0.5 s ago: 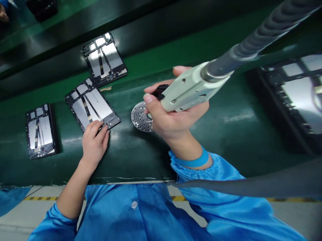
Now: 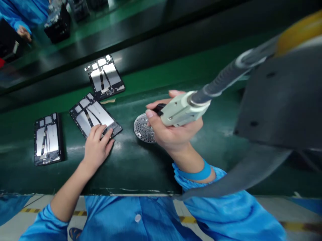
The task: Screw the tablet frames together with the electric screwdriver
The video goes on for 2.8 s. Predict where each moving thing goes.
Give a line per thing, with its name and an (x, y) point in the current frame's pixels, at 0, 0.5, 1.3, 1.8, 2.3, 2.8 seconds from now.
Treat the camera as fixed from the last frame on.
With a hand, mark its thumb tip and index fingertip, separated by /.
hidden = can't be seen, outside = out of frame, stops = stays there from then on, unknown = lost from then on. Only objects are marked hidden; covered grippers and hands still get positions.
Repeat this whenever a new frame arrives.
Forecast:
pale green electric screwdriver: (182, 109) (168, 114) (157, 111) (161, 102) (173, 98) (181, 98)
black tablet frame with silver panel: (95, 117) (67, 101) (50, 91) stops
black tablet frame with silver panel: (105, 77) (105, 77) (105, 77) (105, 77) (78, 84) (100, 127)
left hand: (112, 139)/(113, 131) (76, 117)/(78, 112) (86, 105)/(80, 98) (95, 96)/(85, 90) (79, 93)/(75, 88) (97, 138)/(96, 132)
right hand: (147, 114)/(167, 97) (140, 120)/(155, 107) (141, 114)/(146, 106) (142, 109)/(152, 94) (143, 110)/(145, 104) (148, 109)/(151, 104)

